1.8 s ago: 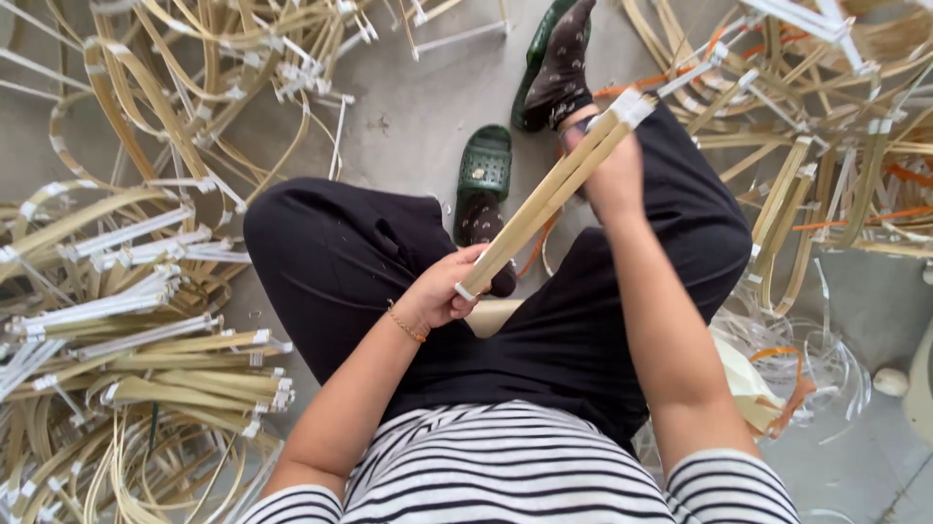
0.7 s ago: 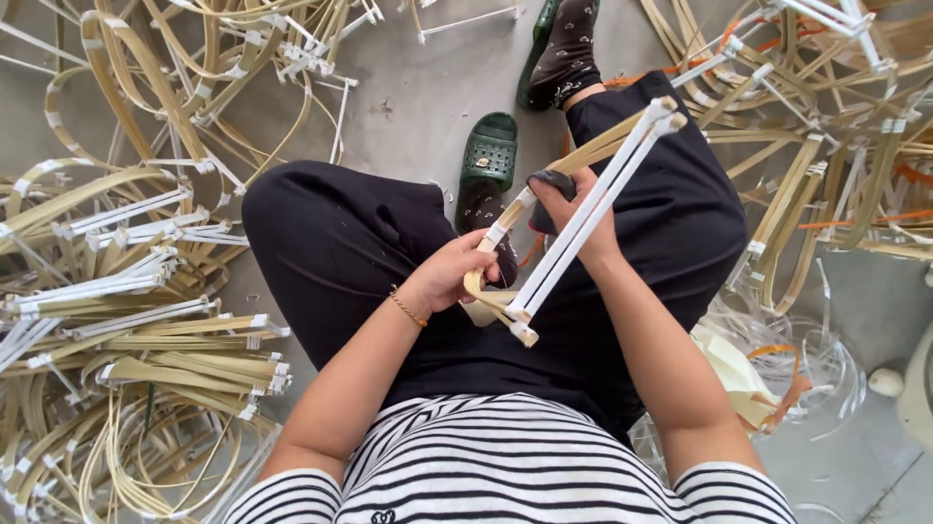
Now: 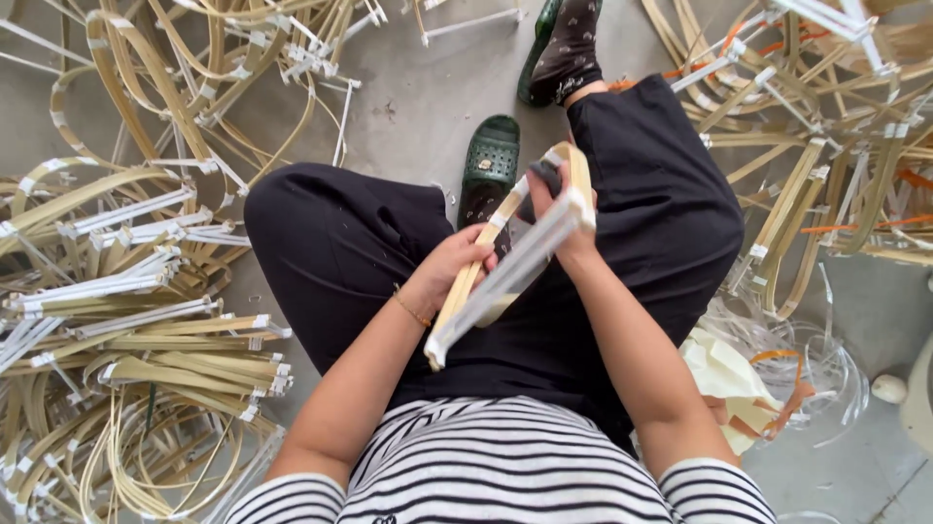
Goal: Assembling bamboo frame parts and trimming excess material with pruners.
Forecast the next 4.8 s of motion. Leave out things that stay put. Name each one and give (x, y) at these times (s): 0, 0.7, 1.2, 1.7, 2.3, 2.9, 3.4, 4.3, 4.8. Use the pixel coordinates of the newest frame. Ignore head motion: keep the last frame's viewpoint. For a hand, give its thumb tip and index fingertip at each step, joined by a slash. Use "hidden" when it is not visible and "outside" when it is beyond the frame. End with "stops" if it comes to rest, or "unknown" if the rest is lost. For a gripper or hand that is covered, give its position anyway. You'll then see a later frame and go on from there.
U-shaped bamboo frame bundle with white crossbars: (513, 250) (472, 230) hidden hidden hidden hidden hidden hidden hidden
U-shaped bamboo frame bundle with white crossbars: hidden hidden (643, 231) (635, 239) (592, 259) (571, 265) (440, 251) (462, 295) (463, 352)
red-handled pruners: hidden hidden (697, 297) (697, 297) (697, 297) (697, 297) (697, 297) (726, 294) (623, 280)
dark gray cloth with red trim: (542, 186) (607, 188) (660, 298) stops
left hand: (491, 241)/(504, 228) (466, 209)/(479, 191) (336, 92)/(328, 83) (401, 141)/(389, 123) (528, 160)/(524, 117) (509, 168)/(527, 143) (533, 184)/(537, 182) (522, 210)/(533, 212) (545, 248)/(561, 250)
right hand: (521, 178)/(532, 164) (599, 168)/(605, 136) (647, 297)/(665, 284) (647, 261)/(649, 265) (677, 318)/(662, 296) (616, 338)/(623, 325) (658, 329)/(659, 326) (719, 309)/(743, 303) (626, 330)/(648, 260)

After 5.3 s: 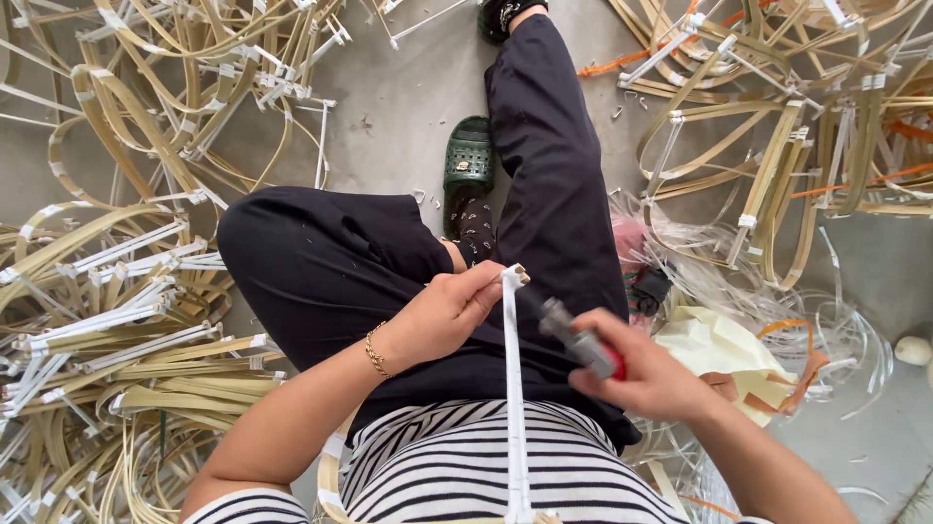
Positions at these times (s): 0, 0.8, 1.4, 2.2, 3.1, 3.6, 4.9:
U-shaped bamboo frame bundle with white crossbars: (466, 408) (433, 409) (456, 401) (425, 315) (438, 404) (466, 411) (544, 216)
red-handled pruners: (571, 335) (560, 305) (554, 301) (549, 207) (574, 305) (563, 308) hidden
left hand: (499, 286)/(510, 281) (491, 273)/(502, 289) (498, 278)/(495, 298) (428, 272)/(454, 270) (489, 268)/(482, 311) (498, 278)/(480, 318) (429, 155)/(444, 128)
right hand: (584, 376)/(581, 340) (578, 368)/(561, 284) (561, 355)/(553, 284) (513, 278)/(509, 233) (588, 376)/(570, 291) (577, 374)/(560, 290) (615, 257)/(629, 249)

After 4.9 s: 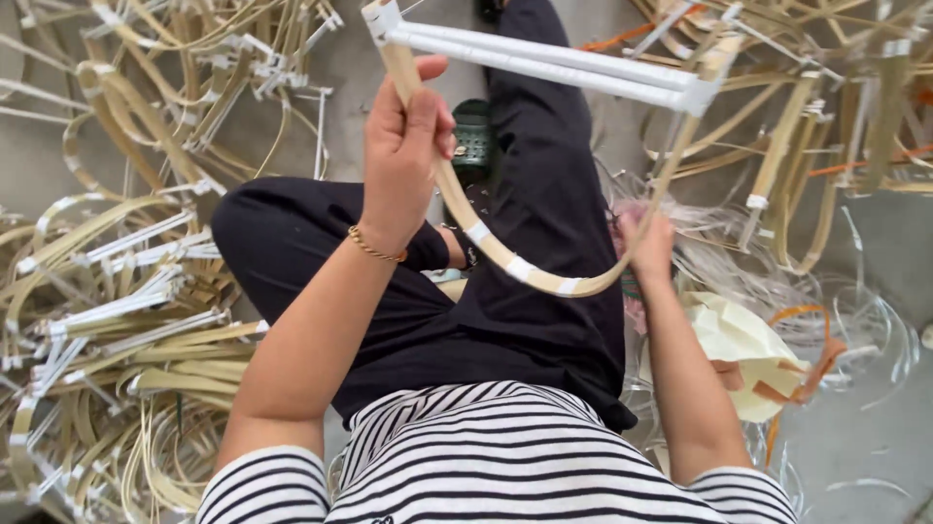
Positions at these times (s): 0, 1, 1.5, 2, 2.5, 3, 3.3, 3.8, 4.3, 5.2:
U-shaped bamboo frame bundle with white crossbars: (547, 153) (599, 147) (617, 160) (664, 157) (632, 159) (667, 197) (689, 248) (536, 152) (618, 196) (590, 253)
dark gray cloth with red trim: hidden (655, 258) (666, 271) (641, 246) (609, 215) (599, 211) (631, 196) (621, 183) (591, 208) (641, 163)
left hand: (430, 95)/(444, 68) (547, 196)/(559, 182) (567, 215)/(582, 207) (582, 237)/(603, 207) (560, 237)/(571, 233) (575, 236)/(586, 225) (573, 240)/(587, 221) (577, 240)/(595, 229) (575, 240)/(588, 221) (582, 243)/(596, 222)
right hand: (623, 219)/(637, 211) (635, 266)/(660, 270) (684, 286)/(681, 276) (637, 221)/(637, 190) (611, 219)/(601, 201) (606, 230)/(601, 197) (639, 220)/(634, 186) (594, 198)/(619, 160) (596, 226)/(594, 193) (623, 185)/(627, 177)

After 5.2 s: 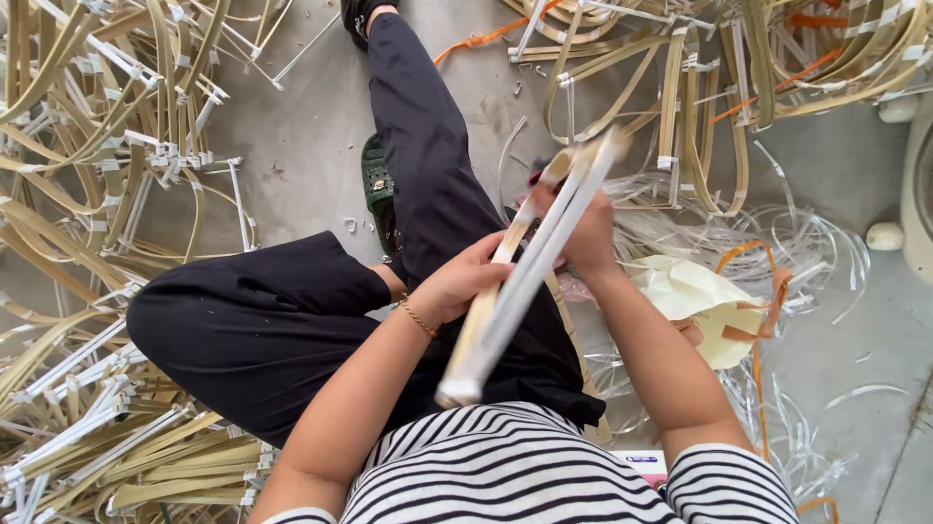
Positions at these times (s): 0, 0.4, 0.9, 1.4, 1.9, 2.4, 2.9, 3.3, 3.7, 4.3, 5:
U-shaped bamboo frame bundle with white crossbars: (525, 269) (486, 256) (529, 213) (627, 231) (578, 180) (562, 193) (169, 67) hidden hidden hidden hidden
U-shaped bamboo frame bundle with white crossbars: (672, 99) (672, 99) (672, 99) (672, 99) (672, 99) (672, 99) (672, 99) (672, 99) (694, 128) (373, 268) (372, 221)
dark gray cloth with red trim: (545, 175) (583, 202) (539, 235) (566, 214) (578, 255) (587, 139) (580, 258) (580, 258) (580, 258) hidden hidden
left hand: (513, 264)/(525, 235) (507, 257)/(523, 236) (486, 229)/(487, 208) (502, 267)/(531, 257) (503, 261)/(522, 231) (503, 265)/(525, 238) (195, 139)/(206, 141) (226, 201)/(222, 180) (363, 244)/(368, 231) (315, 243)/(305, 208) (267, 258)/(214, 219)
right hand: (535, 199)/(538, 188) (580, 226)/(578, 216) (532, 264)/(529, 222) (590, 223)/(569, 200) (566, 255)/(575, 208) (574, 138)/(610, 96) (592, 223)/(612, 195) (688, 171)/(707, 158) (742, 140)/(746, 135) (513, 274)/(491, 287) (470, 240)/(457, 223)

